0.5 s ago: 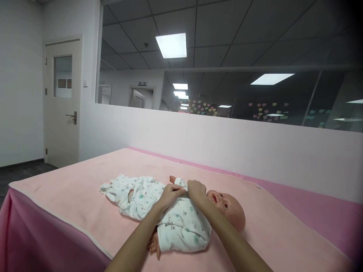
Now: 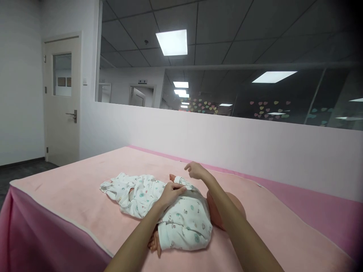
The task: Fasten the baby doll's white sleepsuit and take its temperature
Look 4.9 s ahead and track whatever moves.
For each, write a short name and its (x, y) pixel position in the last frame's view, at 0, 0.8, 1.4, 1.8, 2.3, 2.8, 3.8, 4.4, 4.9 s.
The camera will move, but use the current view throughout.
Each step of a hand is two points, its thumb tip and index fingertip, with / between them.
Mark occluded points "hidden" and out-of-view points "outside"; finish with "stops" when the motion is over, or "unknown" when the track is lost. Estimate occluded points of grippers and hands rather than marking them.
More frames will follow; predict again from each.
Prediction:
left hand: (186, 187)/(188, 189) (178, 181)/(180, 182) (177, 183)/(174, 188) stops
right hand: (187, 172)/(185, 168) (175, 183)/(176, 185) (177, 185)/(176, 188) (216, 187)/(211, 186) (229, 190)/(224, 191) (234, 189)/(226, 193) (231, 192)/(227, 190) stops

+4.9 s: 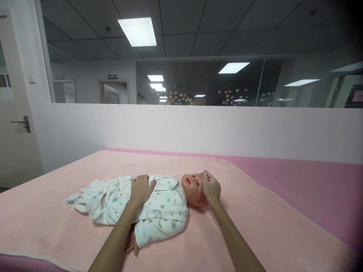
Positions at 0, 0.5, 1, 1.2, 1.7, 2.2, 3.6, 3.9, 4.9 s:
right hand: (203, 173)/(202, 173) (203, 174)/(199, 179) (169, 192)/(167, 195) (162, 196)/(162, 200) (163, 194)/(161, 191) (160, 194)/(163, 188) (164, 190)/(163, 187) stops

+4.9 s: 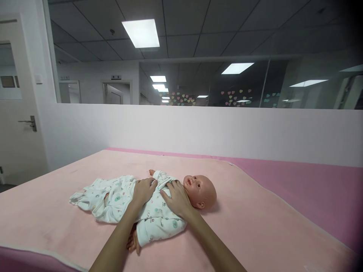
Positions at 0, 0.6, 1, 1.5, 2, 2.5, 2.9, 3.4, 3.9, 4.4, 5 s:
thermometer with blue end: hidden hidden hidden hidden (178, 184) (187, 180) (208, 188) (219, 197) (226, 215) (229, 216) (231, 220)
left hand: (156, 180)/(157, 183) (156, 180)/(157, 183) (156, 180)/(157, 185) (156, 180)/(157, 184) (155, 180)/(157, 184) (156, 180)/(157, 184) (155, 180)/(157, 185) (155, 180)/(157, 184) (155, 180)/(157, 183) (155, 180)/(156, 184) (162, 183)/(166, 182)
right hand: (163, 190)/(165, 188) (164, 189)/(165, 190) (170, 187)/(166, 190) (169, 189)/(167, 194) (184, 179)/(179, 175) (201, 171)/(202, 164) (218, 169)/(220, 165) (219, 180)/(216, 176) (220, 198)/(216, 194) (217, 194)/(215, 192) (166, 192)/(160, 185)

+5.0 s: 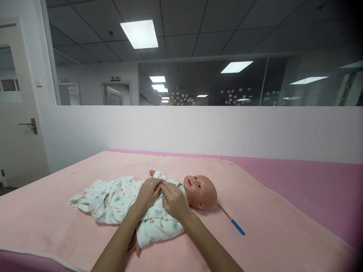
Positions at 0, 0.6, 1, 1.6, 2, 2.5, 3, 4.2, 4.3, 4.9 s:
left hand: (161, 184)/(166, 183) (167, 181)/(163, 190) (171, 180)/(171, 184) (169, 185)/(172, 184) (169, 186)/(174, 186) (168, 189)/(172, 195) (171, 192)/(171, 196) (173, 191)/(175, 191) (173, 191)/(176, 191) (173, 188)/(178, 188)
right hand: (166, 193)/(159, 186) (172, 192)/(167, 190) (173, 194)/(169, 192) (173, 193)/(170, 196) (173, 192)/(170, 193) (173, 192)/(170, 192) (178, 196)/(172, 194) (178, 196)/(173, 198) (179, 196)/(173, 198) (177, 192)/(171, 192)

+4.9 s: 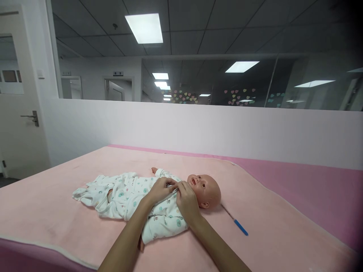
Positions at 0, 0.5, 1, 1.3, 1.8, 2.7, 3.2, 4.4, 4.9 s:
left hand: (177, 186)/(182, 186) (177, 189)/(183, 188) (176, 188)/(177, 193) (175, 188)/(181, 185) (176, 188)/(178, 188) (175, 187)/(177, 186) (173, 187)/(176, 188) (175, 190)/(177, 189) (177, 191)/(178, 191)
right hand: (181, 190)/(174, 190) (182, 189)/(175, 187) (181, 189)/(174, 185) (181, 190)/(174, 186) (181, 190)/(174, 185) (180, 190)/(177, 178) (180, 191)/(175, 181) (181, 191)/(175, 190) (181, 191)/(175, 190)

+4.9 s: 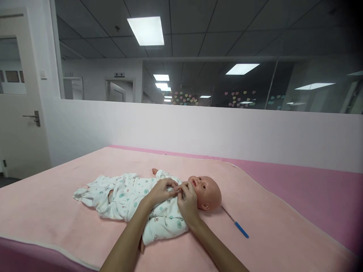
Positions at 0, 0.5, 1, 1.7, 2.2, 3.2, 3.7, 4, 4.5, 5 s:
left hand: (178, 192)/(179, 192) (175, 186)/(177, 184) (171, 186)/(173, 188) (168, 183)/(170, 186) (168, 190)/(173, 191) (163, 191)/(166, 194) (164, 193)/(166, 194) (164, 193)/(163, 194) (164, 194)/(165, 195) (167, 190)/(166, 194)
right hand: (182, 192)/(176, 191) (180, 192)/(174, 189) (174, 192)/(172, 191) (173, 191)/(172, 194) (170, 194)/(169, 196) (168, 195)/(166, 196) (166, 196)/(164, 196) (167, 195)/(165, 198) (167, 197)/(166, 199) (167, 194)/(167, 196)

